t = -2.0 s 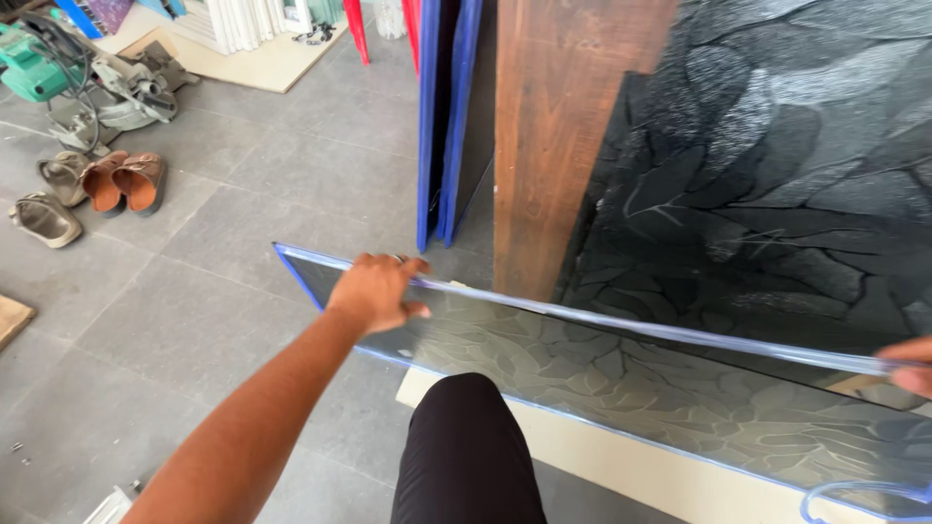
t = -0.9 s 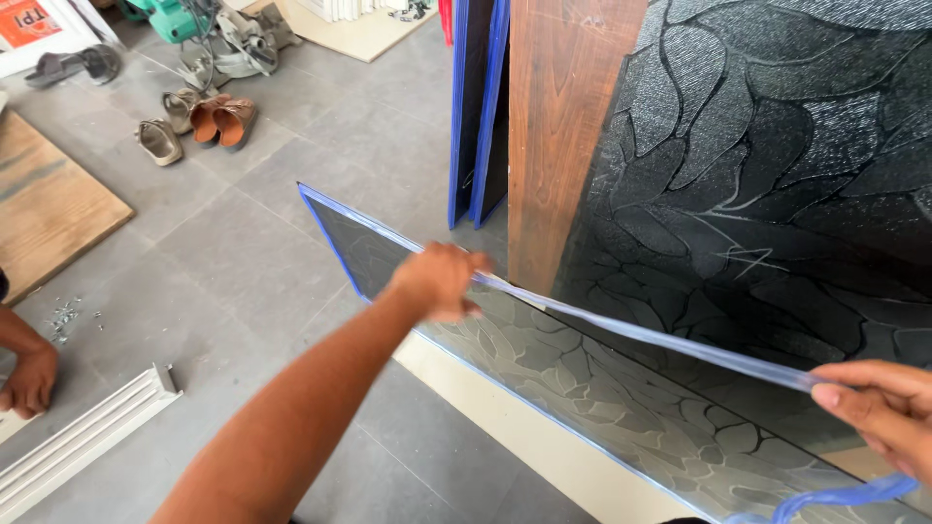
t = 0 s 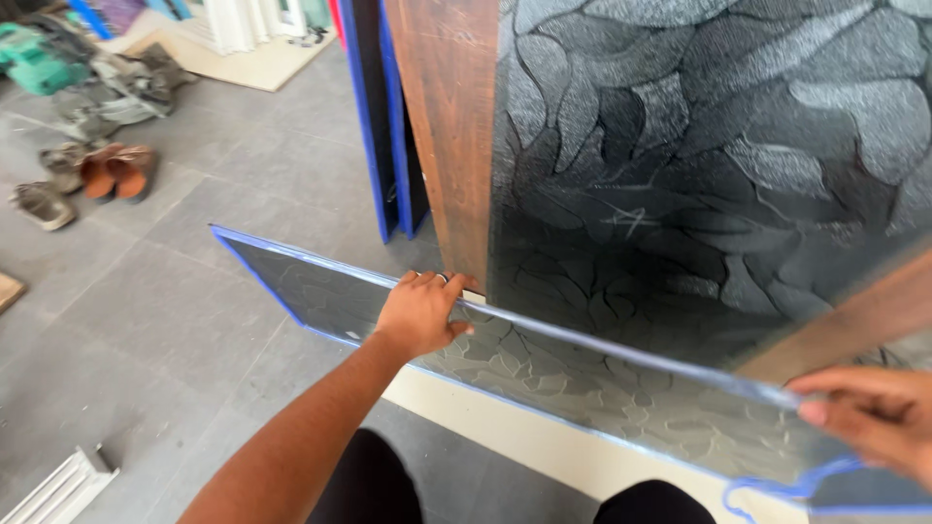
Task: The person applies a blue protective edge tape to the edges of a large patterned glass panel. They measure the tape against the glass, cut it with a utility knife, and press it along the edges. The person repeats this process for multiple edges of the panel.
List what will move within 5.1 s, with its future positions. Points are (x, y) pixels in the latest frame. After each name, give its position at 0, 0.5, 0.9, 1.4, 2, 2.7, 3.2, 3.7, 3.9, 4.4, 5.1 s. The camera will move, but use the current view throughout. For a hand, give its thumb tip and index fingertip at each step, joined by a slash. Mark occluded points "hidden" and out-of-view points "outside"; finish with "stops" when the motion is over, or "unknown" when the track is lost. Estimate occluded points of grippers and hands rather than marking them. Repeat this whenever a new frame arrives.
blue edge tape strip: (670, 365) (694, 381) (758, 409) (806, 389) (855, 410) (893, 430) outside outside outside outside outside
long patterned glass panel with blue edging: (532, 371) (516, 365) (541, 380) (589, 402) (607, 418) (589, 405) (562, 395) (568, 405) (567, 404) (583, 409) (592, 410)
left hand: (466, 332)/(466, 285) (479, 342)/(484, 293) (510, 349)/(524, 299) (553, 379)/(554, 312) (620, 389)/(622, 324) (658, 407)/(663, 348) (665, 409)/(667, 353) (704, 423)/(726, 370) (737, 443)/(737, 381) (777, 451)/(762, 401) (877, 492)/(863, 428)
right hand: (803, 413)/(790, 390) (827, 426)/(827, 411) (893, 460)/(906, 454) outside outside outside outside outside outside outside outside

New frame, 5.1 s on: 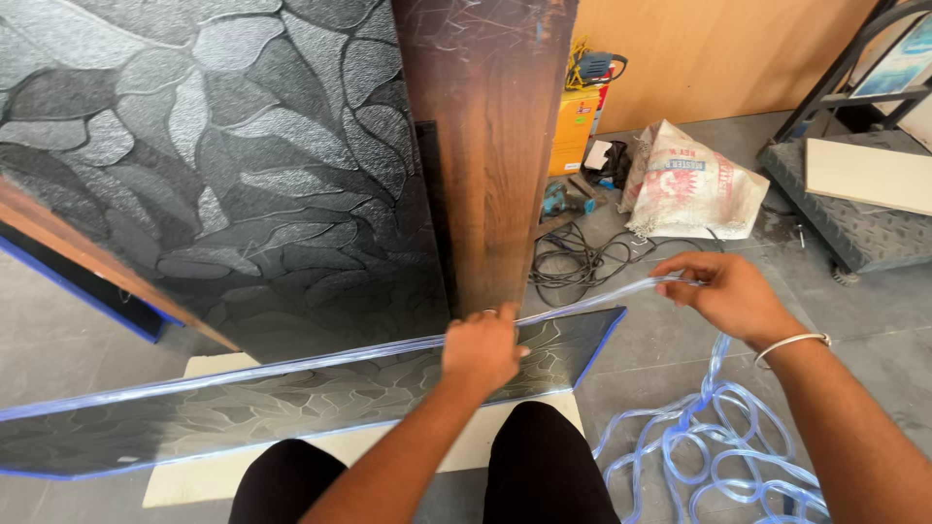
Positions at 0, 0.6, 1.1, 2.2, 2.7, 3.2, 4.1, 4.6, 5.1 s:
blue edge tape strip: (612, 295) (625, 302) (625, 306) (662, 317) (660, 304) stops
dark utility knife: hidden hidden hidden outside outside (689, 393) (635, 457) (633, 331) (626, 331)
long patterned glass panel with blue edging: (306, 405) (322, 400) (321, 399) hidden (469, 361) (406, 390) (405, 380) (412, 381) (418, 379)
left hand: (523, 353)/(506, 313) (547, 348)/(536, 305) (562, 349)/(554, 319) (607, 329)/(601, 308) (612, 325)/(607, 315) (616, 315)/(613, 304) stops
right hand: (660, 291)/(656, 280) (664, 304)/(661, 294) (662, 306)/(659, 295) (652, 274)/(646, 260) outside (715, 427)/(720, 398) (655, 431)/(635, 454) (644, 340)/(660, 328) (640, 342)/(656, 336)

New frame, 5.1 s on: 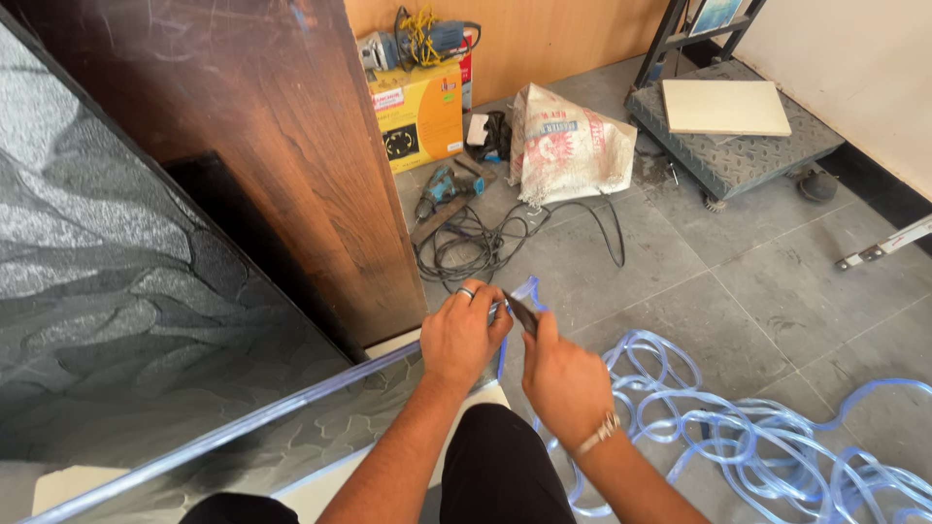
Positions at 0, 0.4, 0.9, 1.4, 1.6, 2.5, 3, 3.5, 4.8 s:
blue edge tape strip: (532, 287) (530, 286) (493, 306) (512, 296) (517, 297) (525, 287) (525, 289) (526, 295) (505, 305)
dark utility knife: (523, 314) (525, 315) (513, 290) (519, 258) (533, 261) (524, 300) (519, 296) (525, 308) (521, 291)
long patterned glass panel with blue edging: (284, 450) (278, 451) (266, 460) (269, 455) (272, 452) (272, 446) (266, 449) stops
right hand: (526, 334)/(541, 322) (523, 330)/(539, 319) (516, 312)/(533, 296) (522, 273)/(523, 264) (535, 276)/(540, 267) (520, 314)/(535, 304) (517, 319)/(533, 307) (518, 324)/(532, 309) (515, 308)/(526, 278)

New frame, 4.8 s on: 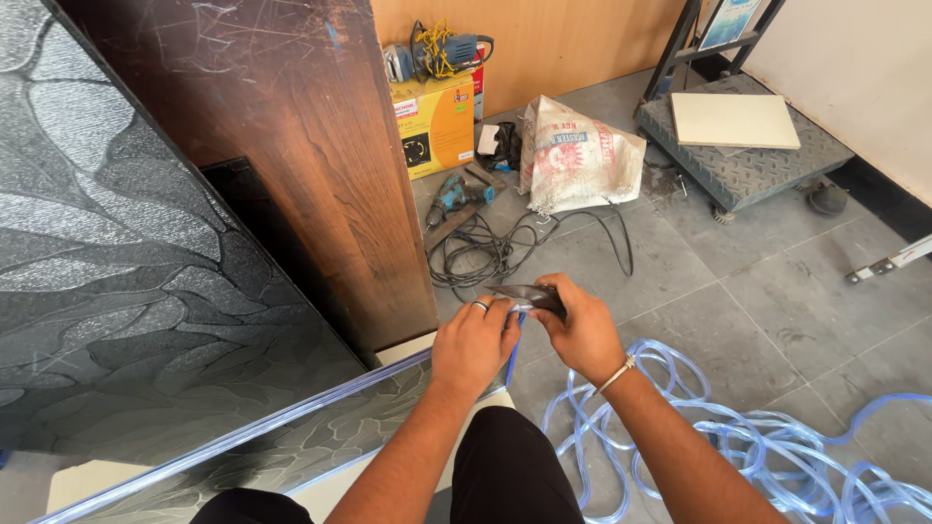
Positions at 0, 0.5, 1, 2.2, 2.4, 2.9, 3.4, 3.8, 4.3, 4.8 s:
blue edge tape strip: (521, 309) (529, 301) (518, 312) (504, 317) (502, 318) (502, 321) (504, 319) (502, 318) (502, 316) (512, 300)
dark utility knife: (533, 297) (549, 280) (536, 306) (533, 318) (526, 305) (531, 315) (525, 307) (527, 313) (523, 307) (532, 282)
right hand: (531, 312)/(542, 283) (542, 301)/(555, 283) (541, 322)/(551, 308) (530, 329)/(544, 316) (529, 328)/(544, 314) (527, 330)/(541, 317) (525, 330)/(542, 321) (523, 330)/(539, 317) (523, 329)/(539, 315) (516, 305)/(537, 267)

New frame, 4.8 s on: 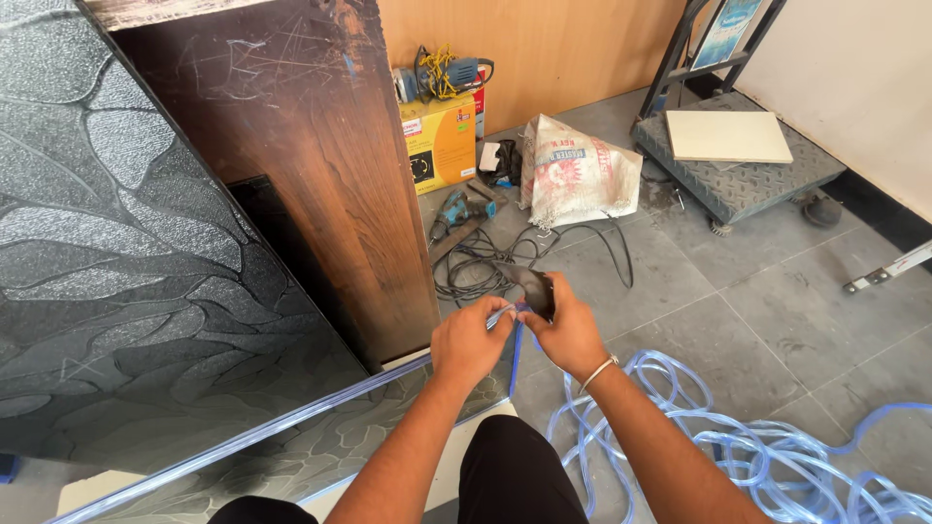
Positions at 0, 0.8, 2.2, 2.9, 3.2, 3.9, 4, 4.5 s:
blue edge tape strip: (517, 309) (521, 327) (522, 308) (515, 315) (513, 319) (513, 320) (512, 319) (516, 308)
dark utility knife: (536, 291) (538, 325) (534, 325) (529, 319) (527, 314) (528, 314) (530, 321) (534, 330)
right hand: (521, 313)/(541, 277) (538, 343)/(547, 328) (534, 346)/(543, 338) stops

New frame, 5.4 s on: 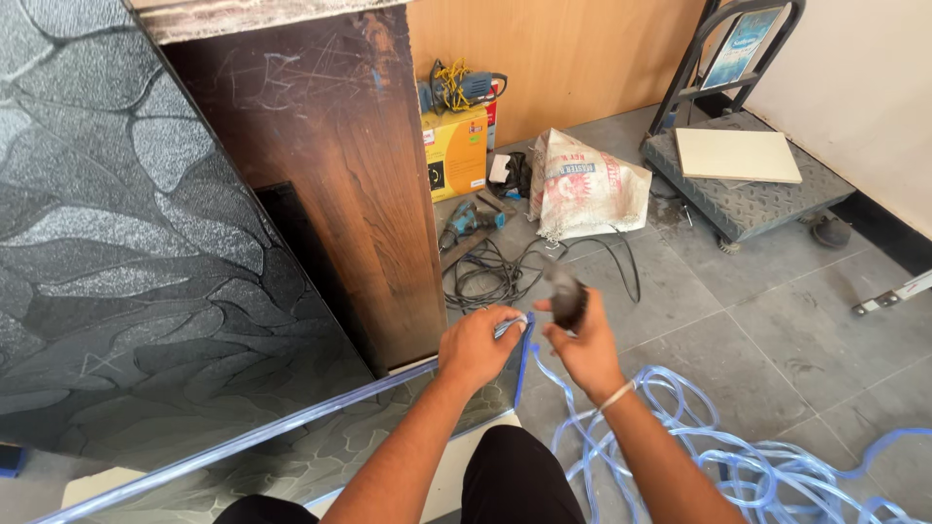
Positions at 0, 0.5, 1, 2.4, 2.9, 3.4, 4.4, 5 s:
blue edge tape strip: (532, 327) (531, 323) (535, 336) (515, 330) (708, 467) stops
dark utility knife: (565, 295) (550, 300) (552, 326) (537, 325) (561, 317) outside hidden hidden
long patterned glass panel with blue edging: (306, 463) (300, 462) (308, 454) (307, 461) (311, 453) (307, 458) (300, 466) (239, 502)
left hand: (521, 325)/(517, 316) (522, 325)/(516, 313) (523, 328)/(512, 319) (521, 335)/(517, 320) (518, 323)/(511, 309) (515, 342)/(510, 307) (517, 341)/(508, 326) (523, 347)/(505, 299)
right hand: (547, 327)/(561, 294) (533, 323)/(551, 291) (554, 342)/(561, 330) (537, 344)/(551, 333) (554, 333)/(566, 319) outside (533, 333)/(527, 319) (524, 323)/(522, 315)

